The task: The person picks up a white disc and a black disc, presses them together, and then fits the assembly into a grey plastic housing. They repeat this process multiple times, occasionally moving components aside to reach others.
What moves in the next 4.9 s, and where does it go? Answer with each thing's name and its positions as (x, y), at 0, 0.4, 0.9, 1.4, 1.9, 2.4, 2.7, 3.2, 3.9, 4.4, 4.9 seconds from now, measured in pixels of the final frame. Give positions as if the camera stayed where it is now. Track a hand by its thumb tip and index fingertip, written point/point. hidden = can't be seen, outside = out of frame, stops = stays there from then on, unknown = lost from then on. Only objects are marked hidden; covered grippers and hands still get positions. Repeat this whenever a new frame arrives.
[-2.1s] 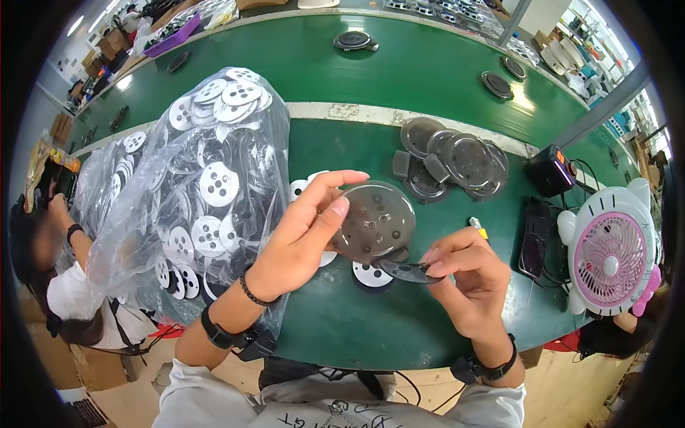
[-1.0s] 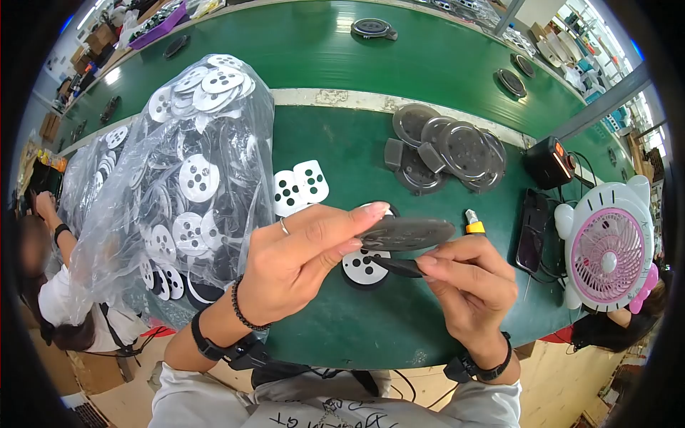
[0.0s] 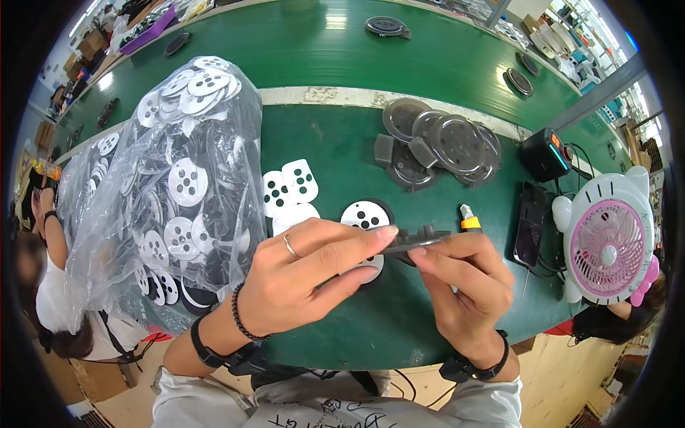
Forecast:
grey translucent plastic housing: (412, 241) (395, 230) (401, 237) (404, 231) (409, 176) (407, 28) stops
black round pad: (409, 257) (396, 248) (403, 247) (405, 237) (408, 176) (407, 25) stops
black round pad: (367, 218) (367, 218) (367, 218) (367, 218) (367, 218) (369, 224) (386, 249) (383, 247) (366, 251) (366, 256) (371, 256)
white backing disc with holes: (365, 218) (365, 218) (365, 218) (365, 218) (365, 218) (366, 224) (386, 247) (383, 247) (366, 249) (366, 256) (372, 256)
left hand: (358, 259)/(383, 238) (361, 256)/(360, 224) (363, 263)/(361, 231) (363, 243)/(356, 215) (353, 175)/(345, 154) (373, 235)/(365, 183) (379, 256)/(382, 217) (373, 264)/(394, 208) (379, 274)/(387, 215) (375, 275)/(386, 225) (383, 283)/(397, 229)
right hand: (419, 262)/(415, 247) (423, 251)/(450, 210) (426, 248)/(457, 219) (423, 239)/(428, 215) (446, 221)/(450, 191) (417, 241)/(427, 213) (408, 249)/(415, 220) (404, 261)/(399, 230) (406, 271)/(384, 241) (397, 276)/(388, 250) (397, 272)/(394, 246)

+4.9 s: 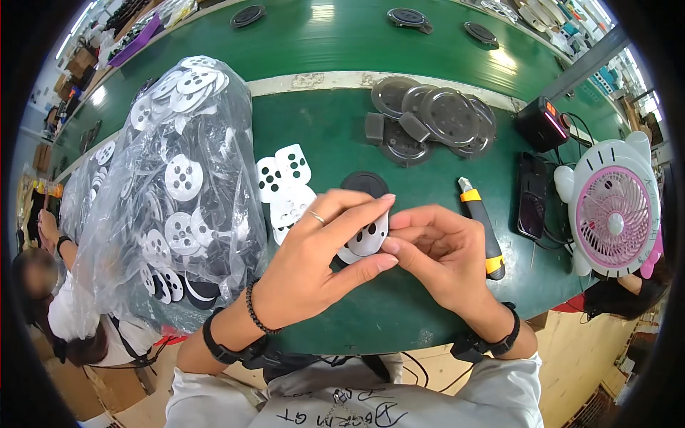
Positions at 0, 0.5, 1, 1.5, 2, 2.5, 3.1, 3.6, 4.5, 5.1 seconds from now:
grey translucent plastic housing: (404, 146) (404, 146) (404, 146) (402, 141) (404, 190) (364, 195) (370, 184) (401, 216) (388, 205) (389, 198)
black round pad: (366, 232) (368, 217) (454, 179) (455, 169) (454, 225) (389, 279) (382, 260) (390, 248) (385, 226) (394, 220)
white backing disc with holes: (367, 232) (324, 187) (306, 174) (291, 164) stops
left hand: (380, 259)/(390, 202) (303, 183)/(317, 155) (347, 163)/(344, 126) (383, 140)/(381, 94) (353, 197)/(381, 172) (357, 249)/(369, 191) (322, 215)/(320, 173) (335, 227)/(347, 207) (356, 237)/(349, 209) (356, 232)/(341, 205)
right hand: (394, 246)/(389, 220) (406, 238)/(398, 213) (461, 189)/(468, 171) (465, 186)/(486, 149) (462, 235)/(476, 197) (413, 283)/(414, 284) (408, 260)/(415, 238) (409, 259)/(419, 256) (416, 233)/(414, 211) (421, 227)/(433, 207)

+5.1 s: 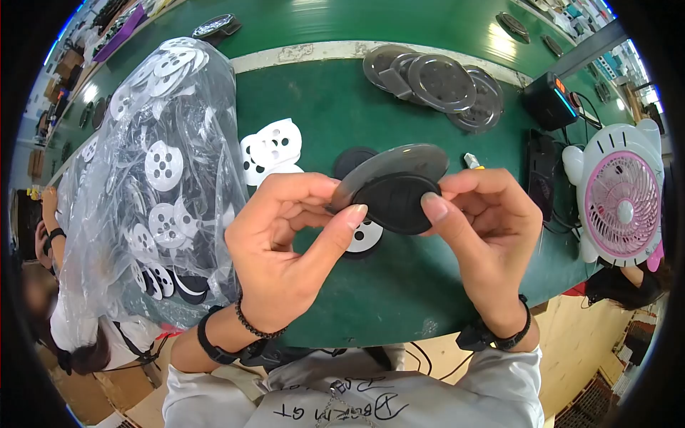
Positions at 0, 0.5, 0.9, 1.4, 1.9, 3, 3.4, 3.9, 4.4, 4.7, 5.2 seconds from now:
grey translucent plastic housing: (390, 177) (398, 187) (398, 189) (400, 225) (440, 108) outside stops
black round pad: (396, 203) (402, 200) (401, 197) (405, 234) (437, 107) outside stops
black round pad: (353, 164) (353, 164) (353, 164) (353, 164) (353, 164) (353, 164) (369, 170) (374, 197) (372, 200) (372, 231) (361, 210)
white backing disc with holes: hidden hidden hidden hidden hidden hidden hidden (365, 199) (352, 213) (352, 248) (340, 225)
grey translucent plastic housing: (214, 26) (214, 26) (214, 26) (214, 26) (214, 26) (348, 64) (339, 77) stops
grey translucent plastic housing: hidden (251, 13) (251, 13) (251, 13) (251, 13) (335, 70) (307, 83) stops
left hand: (351, 217)/(332, 187) (363, 226)/(347, 196) (353, 221)/(335, 188) (368, 211)/(359, 196) (367, 61)/(389, 91) (350, 90)/(337, 44) (337, 278)/(366, 207) (353, 216)/(359, 172) (354, 236)/(336, 184) (362, 257)/(357, 209) (349, 239)/(354, 189)
right hand: (428, 210)/(442, 187) (435, 196)/(458, 183) (434, 187)/(443, 161) (406, 222)/(413, 181) (457, 176)/(473, 125) (422, 189)/(434, 152) (383, 204)/(375, 156) (411, 186)/(395, 176) (391, 231)/(391, 202) (389, 227)/(383, 201) (383, 239)/(378, 209)

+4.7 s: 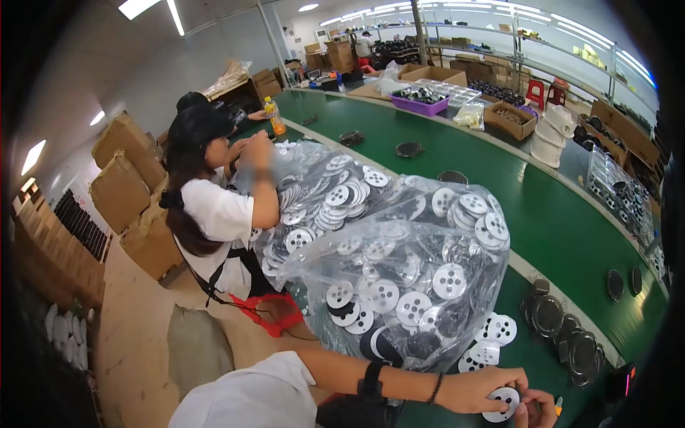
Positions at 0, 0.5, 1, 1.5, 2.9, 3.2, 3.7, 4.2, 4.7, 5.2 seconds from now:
black round pad: (500, 404) (506, 392) (499, 393) (499, 392) (502, 400) (504, 394) (493, 395) (510, 405) (553, 396) (550, 396)
white backing disc with holes: (500, 404) (505, 392) (488, 394) (489, 393) (487, 402) (486, 394) (485, 387) (491, 323) (505, 333) (505, 333)
left hand: (502, 410)/(520, 389) (514, 398)/(527, 380) (517, 397)/(527, 378) (518, 397)/(526, 378) (506, 415)/(531, 384) (505, 420)/(525, 383) (510, 397)/(513, 383) (515, 323)/(525, 319) (544, 324)/(554, 293) (547, 331)/(570, 299)
right hand: (521, 405)/(528, 392) (514, 408)/(521, 395) (515, 410)/(523, 392) (515, 410)/(523, 390) (513, 409)/(529, 391) (518, 415)/(536, 396) (520, 417)/(534, 409) (528, 420)/(533, 407) (558, 399)/(571, 391) (550, 405)/(573, 388)

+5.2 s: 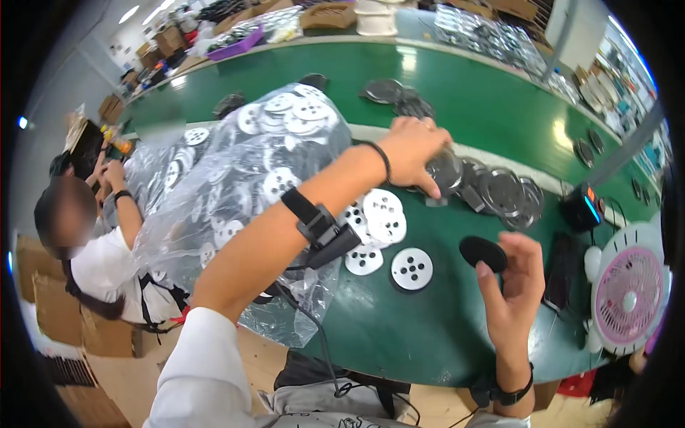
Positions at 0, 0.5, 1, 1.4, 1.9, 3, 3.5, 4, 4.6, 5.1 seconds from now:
black round pad: (483, 255) (494, 262) (474, 282) (456, 295) (450, 277) (441, 284) (445, 280) (453, 286) (447, 264) (448, 265)
grey translucent plastic housing: (441, 172) (412, 255) (347, 315) (442, 234) (435, 228) (437, 245) (454, 264) (458, 270) (445, 255) (446, 261)
left hand: (434, 185)/(445, 140) (391, 284)/(408, 219) (312, 327)/(326, 295) (413, 226)/(425, 205) (397, 249)/(411, 209) (405, 259)/(416, 229) (408, 265)/(421, 246) (411, 268)/(426, 258) (415, 273)/(415, 253) (420, 277)/(419, 258)
right hand: (484, 268)/(504, 238) (492, 271)/(508, 239) (477, 291)/(495, 270) (463, 305)/(472, 295) (460, 290)/(471, 266) (457, 291)/(462, 286) (458, 292)/(463, 286) (461, 289)/(464, 282) (470, 269)/(497, 240) (474, 265)/(496, 250)

